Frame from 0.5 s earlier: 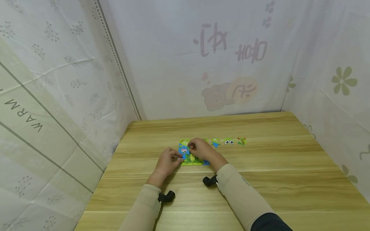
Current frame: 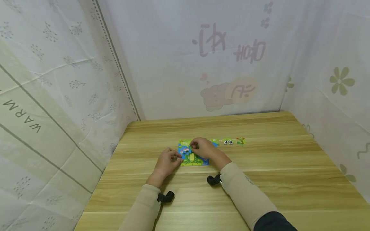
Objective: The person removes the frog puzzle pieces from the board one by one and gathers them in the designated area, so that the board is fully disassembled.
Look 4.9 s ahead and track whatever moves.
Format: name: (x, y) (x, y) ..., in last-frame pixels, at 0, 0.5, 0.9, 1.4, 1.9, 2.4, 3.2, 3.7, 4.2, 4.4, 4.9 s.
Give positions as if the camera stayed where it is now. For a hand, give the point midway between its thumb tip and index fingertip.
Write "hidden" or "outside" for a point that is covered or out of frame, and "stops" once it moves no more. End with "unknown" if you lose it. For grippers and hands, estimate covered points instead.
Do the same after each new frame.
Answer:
blue puzzle piece with pink lotus: (186, 150) (193, 148) (200, 150) (208, 151) (213, 152) (215, 153) (215, 153) (215, 153) (215, 154) (215, 154) hidden
right hand: (186, 149) (193, 148) (200, 148) (209, 150) (214, 152) (216, 152) (217, 152) (216, 152) (211, 150) (208, 150) (197, 150)

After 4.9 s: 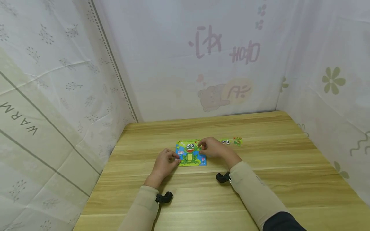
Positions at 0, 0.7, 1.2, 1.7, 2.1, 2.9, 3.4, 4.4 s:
frog mouth puzzle piece: (190, 153) (190, 153) (190, 153) (190, 153) (190, 153) (190, 152) (191, 152) (201, 149)

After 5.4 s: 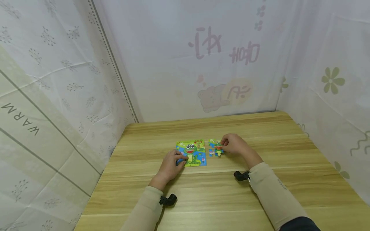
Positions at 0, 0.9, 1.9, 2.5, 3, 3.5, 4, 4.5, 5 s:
frog mouth puzzle piece: (219, 150) (226, 151) (227, 152) stops
left hand: (183, 162) (183, 162) (183, 162) (183, 161) (183, 161) (183, 160) (190, 161) (192, 162) (193, 162)
right hand: (218, 148) (226, 149) (226, 151) (226, 150) (226, 149) (216, 148) (203, 151) (197, 151) (197, 152)

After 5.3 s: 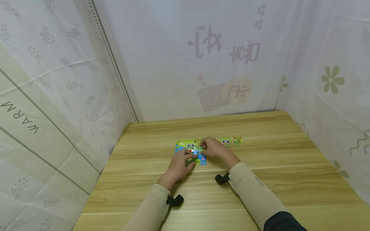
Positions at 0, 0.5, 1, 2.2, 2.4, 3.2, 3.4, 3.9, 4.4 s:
blue and green puzzle piece: (199, 151) (199, 150) (198, 151) (199, 150) (199, 150) (205, 148) (209, 148) (219, 147) (226, 147)
left hand: (193, 161) (193, 161) (193, 161) (193, 161) (193, 162) (193, 161) (193, 161) (191, 160) (182, 157)
right hand: (197, 151) (197, 148) (197, 148) (197, 148) (198, 147) (205, 145) (208, 145) (217, 143) (225, 143)

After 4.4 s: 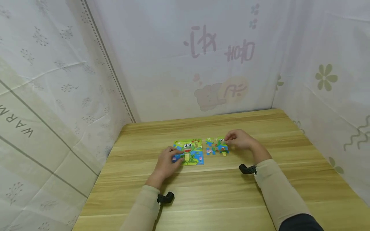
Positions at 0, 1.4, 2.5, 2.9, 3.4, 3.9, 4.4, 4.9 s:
blue and green puzzle piece: (223, 146) (237, 150) stops
right hand: (222, 142) (237, 147) (236, 146) (230, 143) (217, 144) (201, 148) (187, 155) (181, 157)

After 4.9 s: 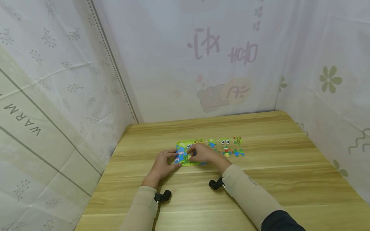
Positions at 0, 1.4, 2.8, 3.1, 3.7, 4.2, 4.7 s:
lily pad corner puzzle piece: (182, 161) (180, 160) (181, 159) (182, 158) (189, 157) (198, 157) (205, 159)
right hand: (184, 158) (180, 160) (182, 157) (183, 157) (191, 155) (199, 156) (206, 158)

